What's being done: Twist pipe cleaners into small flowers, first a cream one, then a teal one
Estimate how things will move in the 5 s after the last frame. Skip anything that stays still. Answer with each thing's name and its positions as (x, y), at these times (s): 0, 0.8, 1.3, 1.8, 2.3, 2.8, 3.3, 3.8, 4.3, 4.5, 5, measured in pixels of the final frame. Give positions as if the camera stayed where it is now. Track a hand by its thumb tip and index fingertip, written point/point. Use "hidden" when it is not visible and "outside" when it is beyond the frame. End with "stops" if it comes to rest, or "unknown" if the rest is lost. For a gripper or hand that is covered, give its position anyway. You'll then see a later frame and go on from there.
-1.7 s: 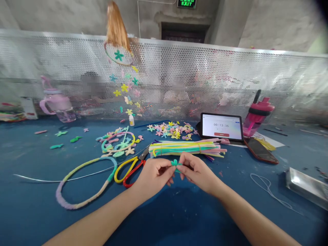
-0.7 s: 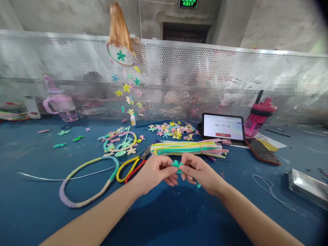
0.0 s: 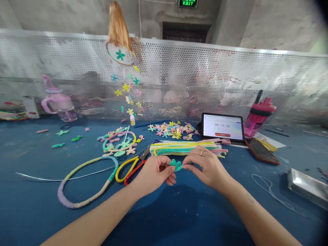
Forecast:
teal pipe cleaner flower: (176, 165) (181, 172) (178, 165) (178, 166) (179, 166) (179, 167) (182, 163) (179, 163) (177, 160) stops
left hand: (179, 168)/(174, 173) (184, 175)/(181, 180) (183, 169)/(177, 176) (182, 170)/(178, 176) (179, 172)/(179, 179) (182, 170)/(179, 178) (178, 164)/(179, 165) (181, 166)/(176, 172) (178, 164)/(174, 169) (180, 165)/(176, 170) (179, 166)/(176, 165)
right hand: (184, 166)/(184, 168) (181, 166)/(182, 170) (182, 164)/(186, 163) (179, 165)/(182, 168) (179, 162)/(185, 170) (180, 161)/(185, 169) (185, 157)/(189, 166) (182, 159)/(184, 165) (178, 164)/(181, 161) (180, 161)/(182, 163) (178, 163)/(180, 165)

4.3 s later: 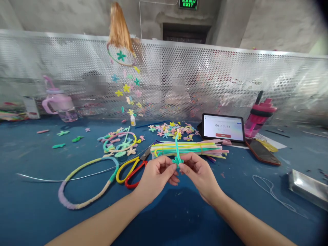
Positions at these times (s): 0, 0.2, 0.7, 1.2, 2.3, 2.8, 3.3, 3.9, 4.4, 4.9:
left hand: (180, 165)/(175, 170) (182, 166)/(177, 171) (180, 166)/(177, 166) (180, 168)/(179, 168) (178, 166)/(176, 167) (177, 165)/(174, 166) (175, 162)/(172, 162) (175, 162)/(172, 164) (177, 162)/(175, 164) (179, 164)/(175, 173)
right hand: (179, 164)/(182, 162) (181, 162)/(183, 163) (179, 163)/(181, 166) (179, 163)/(183, 167) (179, 165)/(180, 164) (179, 163)/(181, 161) (180, 164)/(182, 170) stops

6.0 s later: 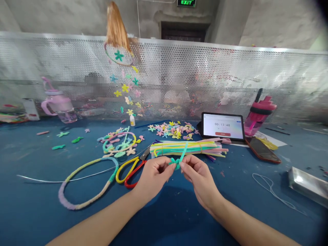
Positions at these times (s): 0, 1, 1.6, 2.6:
left hand: (176, 164)/(168, 176) (177, 167)/(173, 176) (175, 166)/(177, 177) (179, 166)/(178, 175)
right hand: (180, 163)/(184, 168) (177, 168)/(180, 170) (178, 166)/(179, 165) (184, 157)/(178, 157)

